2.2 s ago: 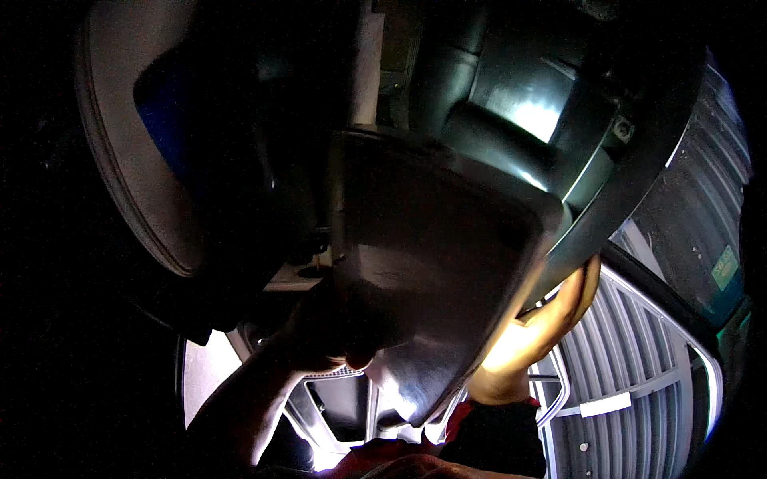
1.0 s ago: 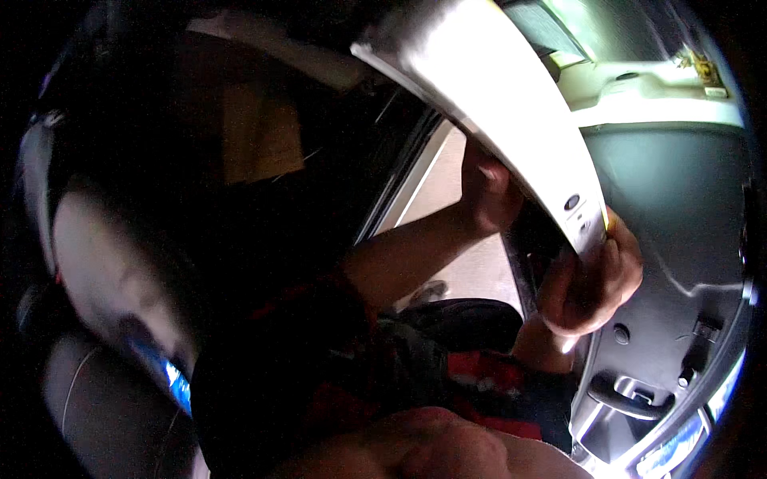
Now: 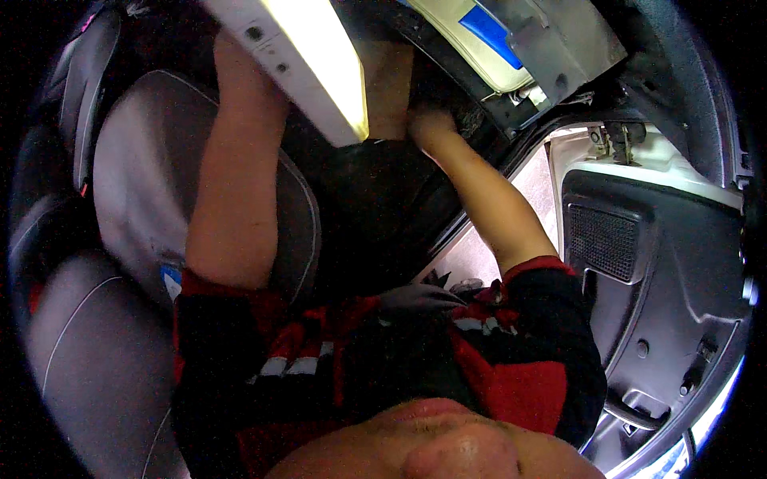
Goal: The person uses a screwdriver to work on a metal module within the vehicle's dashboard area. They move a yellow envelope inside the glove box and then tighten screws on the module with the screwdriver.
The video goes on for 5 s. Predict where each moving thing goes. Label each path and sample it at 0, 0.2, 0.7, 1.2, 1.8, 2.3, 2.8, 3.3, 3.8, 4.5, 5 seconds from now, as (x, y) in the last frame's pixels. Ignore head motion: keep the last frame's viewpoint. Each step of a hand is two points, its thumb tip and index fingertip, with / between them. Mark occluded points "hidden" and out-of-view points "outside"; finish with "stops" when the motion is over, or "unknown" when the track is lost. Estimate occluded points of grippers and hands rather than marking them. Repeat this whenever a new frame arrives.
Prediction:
gray metal LED work light: (302, 60) (350, 49) (364, 40) (324, 36) (275, 31) (284, 28) (291, 32) (322, 38) (343, 47) (354, 87) (361, 105)
yellow paper envelopes: (386, 90) (386, 90) (386, 90) (360, 95) (391, 75) (392, 43) (410, 2) (437, 12) (465, 20) (411, 20) (411, 20)
blue-handled screwdriver: hidden (425, 91) (425, 91) (425, 91) (425, 91) (425, 91) (425, 91) (425, 91) (425, 91) (409, 71) (403, 67)
left hand: (240, 2)/outside outside outside outside (162, 15)/(172, 2) outside outside outside outside (341, 83)/(346, 59) (379, 109)/(383, 65)
right hand: (414, 133)/(414, 128) (422, 143)/(423, 136) (425, 105)/(424, 95) (374, 99)/(382, 88) (451, 76)/(446, 68) (407, 56)/(398, 53) outside/(364, 11) (385, 9)/(371, 15) (411, 14)/(382, 26) (409, 85)/(409, 81) (407, 89)/(407, 73)

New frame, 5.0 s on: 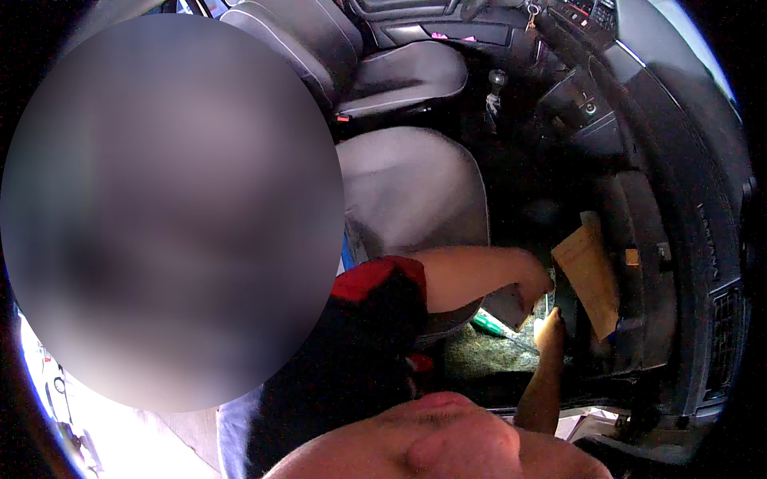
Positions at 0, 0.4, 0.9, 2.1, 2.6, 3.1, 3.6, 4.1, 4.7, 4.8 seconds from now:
gray metal LED work light: (515, 303) (508, 297) (490, 330) (487, 362) stops
blue-handled screwdriver: (552, 305) (550, 334) (543, 380) (502, 367) (502, 369) (498, 369) (497, 370) (496, 366) (523, 358) (532, 363)
left hand: (522, 315)/(547, 293) (524, 305)/(524, 283) (506, 339)/(514, 320) (498, 352)/(507, 351) (504, 353)/(508, 352) (502, 353)/(505, 353) (505, 356)/(506, 353) (502, 348)/(507, 347) (519, 351)/(541, 354) (525, 364)/(546, 369)
right hand: (542, 321)/(550, 311) (539, 330)/(545, 323) (530, 393)/(545, 380) outside outside outside outside outside outside outside

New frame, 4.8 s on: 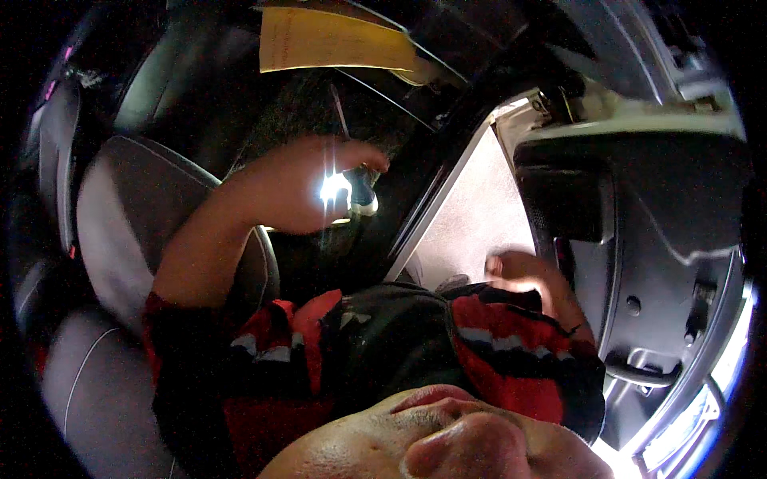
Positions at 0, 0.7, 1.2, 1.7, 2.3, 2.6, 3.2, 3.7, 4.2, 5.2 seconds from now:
blue-handled screwdriver: (357, 180) (502, 135) (502, 121) (504, 103) (486, 87) (491, 91) (491, 80) (485, 75) (486, 79) (487, 88)
left hand: (350, 195)/(376, 168) (538, 3)/outside outside (537, 3)/(550, 7) outside/(551, 13) outside/(568, 12) outside/(557, 1) outside/(555, 9) (544, 6)/(549, 27) (557, 27)/(573, 36)
right hand: (486, 270)/(490, 264) (475, 146)/(474, 139) (488, 125)/(474, 115) (493, 105)/(471, 96) (480, 87)/(456, 91) (500, 98)/(449, 82) (496, 84)/(464, 76) (485, 80)/(460, 57) (471, 78)/(464, 71) (464, 120)/(438, 81)

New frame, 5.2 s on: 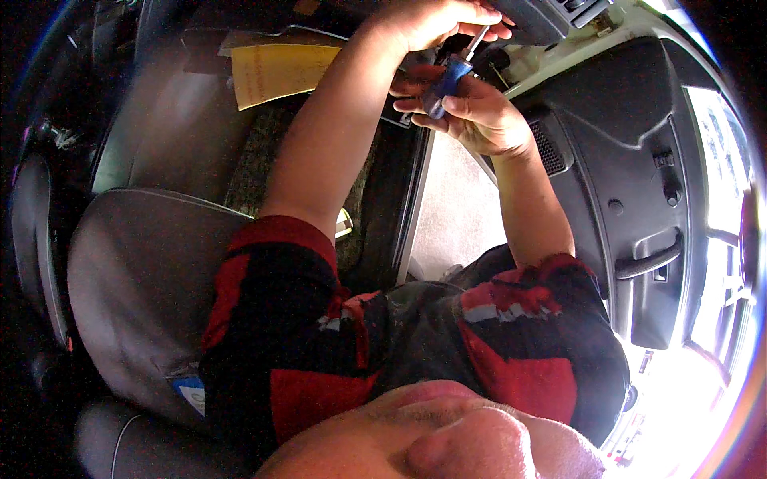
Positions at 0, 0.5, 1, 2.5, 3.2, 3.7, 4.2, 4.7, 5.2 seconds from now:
left hand: (493, 14)/(504, 18) (490, 6)/(504, 8) (489, 19)/(490, 27) (495, 16)/(501, 29) (498, 13)/(504, 27) (494, 10)/(507, 20) (497, 17)/(505, 28) (497, 10)/(510, 21) (494, 22)/(502, 27)
right hand: (449, 93)/(415, 74) (433, 87)/(409, 65) (414, 83)/(418, 82) (443, 99)/(407, 66) (411, 90)/(428, 80) (401, 85)/(419, 78) (418, 85)/(441, 78) (420, 86)/(418, 77) (414, 95)/(417, 79)

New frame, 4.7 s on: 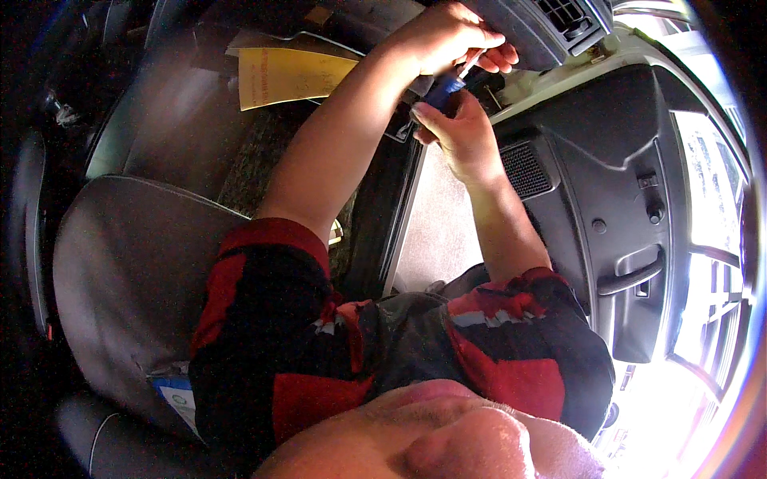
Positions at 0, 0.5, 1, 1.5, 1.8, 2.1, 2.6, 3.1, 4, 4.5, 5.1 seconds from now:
left hand: (500, 36)/(510, 47) (496, 47)/(502, 53) (500, 45)/(502, 61) (495, 42)/(506, 50) (498, 45)/(507, 53) (495, 38)/(505, 55) (494, 36)/(504, 51) (495, 38)/(507, 46) unknown
right hand: (421, 104)/(419, 95) (413, 112)/(416, 97) (413, 105)/(415, 95) (419, 101)/(406, 96) (424, 110)/(430, 107) (417, 111)/(412, 97) (419, 110)/(418, 92) (430, 94)/(430, 73) (432, 87)/(436, 70) stops

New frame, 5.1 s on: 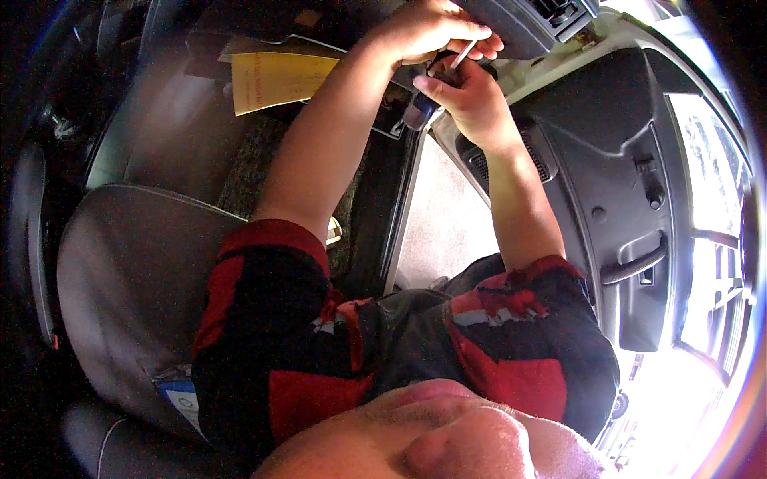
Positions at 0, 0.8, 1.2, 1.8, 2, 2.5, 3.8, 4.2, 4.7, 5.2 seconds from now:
blue-handled screwdriver: (440, 81) (439, 82) (440, 83) (445, 84) (438, 85) (436, 84) (389, 191) (386, 192) (384, 193) (415, 186)
left hand: (485, 28)/(496, 37) (483, 28)/(493, 37) (482, 31)/(494, 40) (481, 32)/(492, 41) (481, 33)/(490, 42) (482, 28)/(495, 38) (362, 105)/(350, 113) (322, 174)/(318, 178) (271, 159)/(275, 154) (378, 183)/(371, 183)
right hand: (423, 77)/(425, 65) (420, 85)/(417, 68) (424, 89)/(420, 73) (421, 84)/(431, 75) (426, 88)/(422, 74) (429, 91)/(422, 75) (383, 201)/(380, 195) (380, 203)/(378, 194) (379, 203)/(377, 194) (408, 190)/(409, 180)

